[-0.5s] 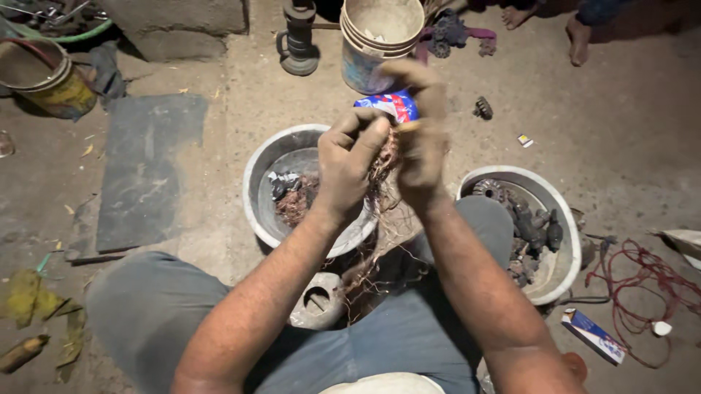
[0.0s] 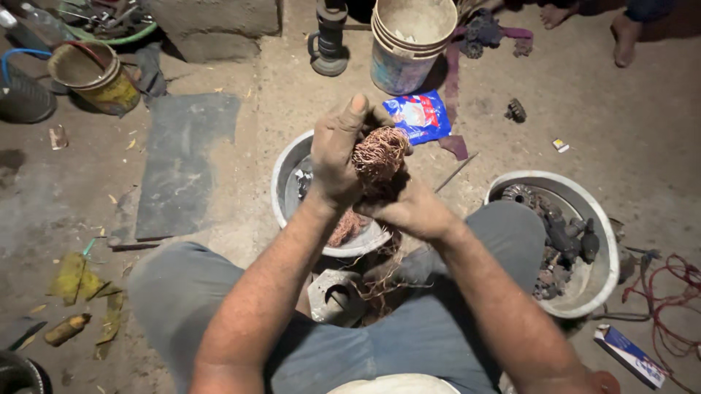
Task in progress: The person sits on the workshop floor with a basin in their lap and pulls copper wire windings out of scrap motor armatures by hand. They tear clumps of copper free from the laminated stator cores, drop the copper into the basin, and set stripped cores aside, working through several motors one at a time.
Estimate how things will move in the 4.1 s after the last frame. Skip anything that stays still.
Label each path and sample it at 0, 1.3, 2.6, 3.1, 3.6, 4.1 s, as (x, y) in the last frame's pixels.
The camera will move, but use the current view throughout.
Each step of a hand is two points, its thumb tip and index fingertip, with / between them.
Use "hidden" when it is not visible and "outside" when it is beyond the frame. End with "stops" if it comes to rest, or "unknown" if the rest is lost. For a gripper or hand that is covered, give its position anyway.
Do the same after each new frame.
tangled copper wire bundle: (380, 156) (403, 146) (387, 125) (388, 128) (305, 97) (409, 153)
left hand: (357, 98)/(388, 122) (383, 120)/(397, 123) (410, 145)/(389, 85) (348, 88)/(371, 98) (290, 74)/(291, 98) (379, 136)/(384, 137)
right hand: (365, 210)/(358, 184) (376, 174)/(416, 108) (391, 184)/(396, 146) (361, 190)/(391, 147) (364, 227)/(359, 213) (354, 219)/(352, 206)

